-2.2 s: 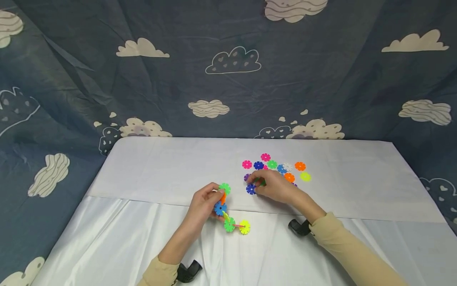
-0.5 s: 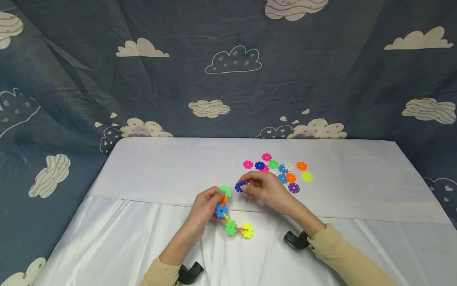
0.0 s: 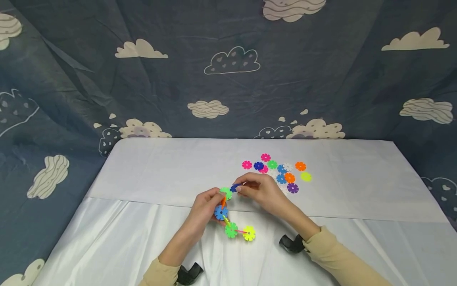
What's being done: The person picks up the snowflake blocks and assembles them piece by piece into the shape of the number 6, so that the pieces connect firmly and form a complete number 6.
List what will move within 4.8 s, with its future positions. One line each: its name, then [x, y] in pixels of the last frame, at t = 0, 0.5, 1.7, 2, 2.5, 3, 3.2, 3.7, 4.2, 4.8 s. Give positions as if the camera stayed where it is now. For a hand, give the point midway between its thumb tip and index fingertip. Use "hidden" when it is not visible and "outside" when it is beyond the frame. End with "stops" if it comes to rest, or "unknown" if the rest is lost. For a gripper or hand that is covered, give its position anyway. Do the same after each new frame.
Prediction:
dark blue snowflake block: [236, 188] [236, 188] [234, 189] [235, 190] [236, 193] [236, 193] [237, 193] [238, 195] stops
light green snowflake block: [260, 187] [260, 187] [260, 187] [260, 187] [260, 189] [261, 190] [261, 190] [255, 190] [249, 191] [247, 192]
right hand: [242, 187] [242, 190] [266, 182] [271, 185] [267, 188] [266, 191] [266, 190] [260, 189] [254, 189] [251, 191]

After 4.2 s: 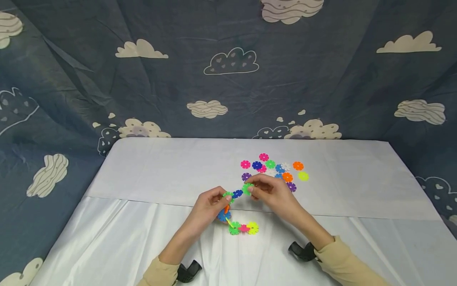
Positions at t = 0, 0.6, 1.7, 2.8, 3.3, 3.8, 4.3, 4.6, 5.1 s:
multicolored snowflake block chain: [225, 216] [225, 217] [224, 216] [226, 227] [227, 227] stops
dark blue snowflake block: [237, 194] [238, 196] [235, 193] [226, 202] stops
light green snowflake block: [248, 189] [246, 191] [243, 189] [231, 193] stops
right hand: [253, 187] [250, 189] [248, 189] [250, 188] [268, 185] [278, 183] [275, 187] [274, 189] [271, 189]

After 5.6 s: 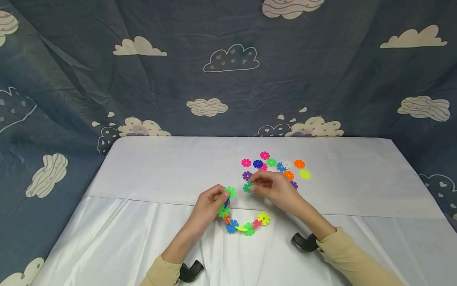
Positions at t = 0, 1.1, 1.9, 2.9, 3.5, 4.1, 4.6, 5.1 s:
teal green snowflake block: [248, 188] [239, 192] [238, 192] [237, 191] [236, 191] [241, 193] stops
white snowflake block: hidden hidden hidden [281, 188] [281, 188] [283, 189] [272, 189] [257, 190]
left hand: [237, 195] [236, 198] [236, 197] [237, 197] [237, 198] [241, 199] stops
right hand: [255, 187] [248, 193] [245, 194] [281, 181] [287, 189] [289, 188] [276, 187] [262, 188]

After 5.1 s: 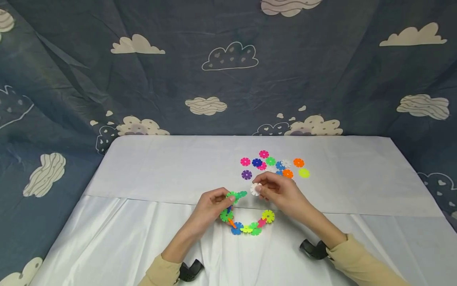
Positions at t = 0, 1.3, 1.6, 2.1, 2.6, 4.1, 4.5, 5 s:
multicolored snowflake block chain: [237, 228] [235, 229] [234, 229] [236, 229] [243, 235] stops
dark blue snowflake block: [229, 209] [226, 208] [225, 208] [224, 207] [225, 218] stops
light green snowflake block: [233, 198] [229, 197] [227, 197] [226, 197] [226, 208] [220, 210] stops
teal green snowflake block: [242, 194] [238, 194] [237, 194] [233, 193] [230, 201] stops
white snowflake block: [256, 189] [247, 191] [244, 190] [240, 188] [236, 193] [230, 195] stops
right hand: [261, 187] [252, 189] [249, 189] [247, 186] [243, 190] [294, 185] [295, 186] [290, 184]

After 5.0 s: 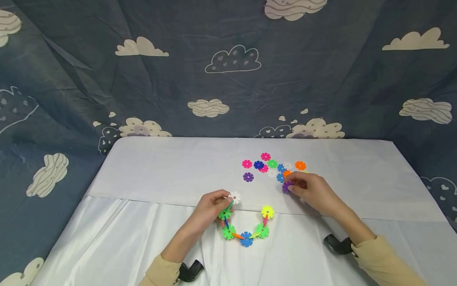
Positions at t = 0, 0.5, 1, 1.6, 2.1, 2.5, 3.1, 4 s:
multicolored snowflake block chain: [246, 239] [247, 239] [247, 238] [248, 239] [253, 231] [252, 232] stops
purple snowflake block: [287, 188] [264, 188] [248, 192] [241, 192] [238, 189] [239, 193] stops
right hand: [292, 186] [270, 189] [257, 192] [250, 196] [246, 189] [264, 183] [295, 173] [291, 180]

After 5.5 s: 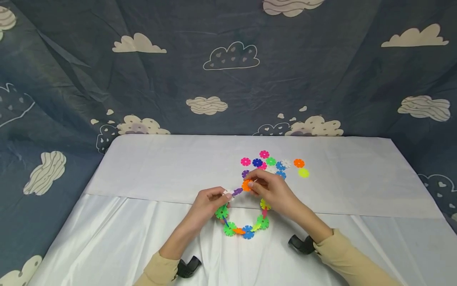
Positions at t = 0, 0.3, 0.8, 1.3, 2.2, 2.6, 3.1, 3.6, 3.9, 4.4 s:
multicolored snowflake block chain: [248, 232] [248, 232] [250, 231] [251, 230] [254, 228] stops
dark blue snowflake block: [226, 222] [226, 221] [227, 221] [227, 221] [230, 224] [229, 229] [229, 231] [230, 231] [232, 232] [233, 234]
light green snowflake block: [221, 212] [222, 212] [222, 213] [222, 213] [223, 216] [222, 223] [221, 225] [221, 225] [223, 227] [224, 228]
teal green snowflake block: hidden hidden hidden hidden [225, 207] [221, 215] [220, 216] stops
white snowflake block: [228, 195] [227, 196] [225, 194] [225, 193] [226, 197] [223, 207] [221, 208] stops
purple snowflake block: [237, 191] [236, 192] [233, 190] [233, 190] [232, 192] [228, 199] [226, 201] stops
orange snowflake block: [247, 185] [244, 187] [241, 186] [240, 185] [237, 186] [234, 191] [232, 193] stops
right hand: [252, 184] [249, 187] [246, 185] [245, 185] [243, 183] [241, 188] [262, 178] [288, 175] [287, 175] [284, 179]

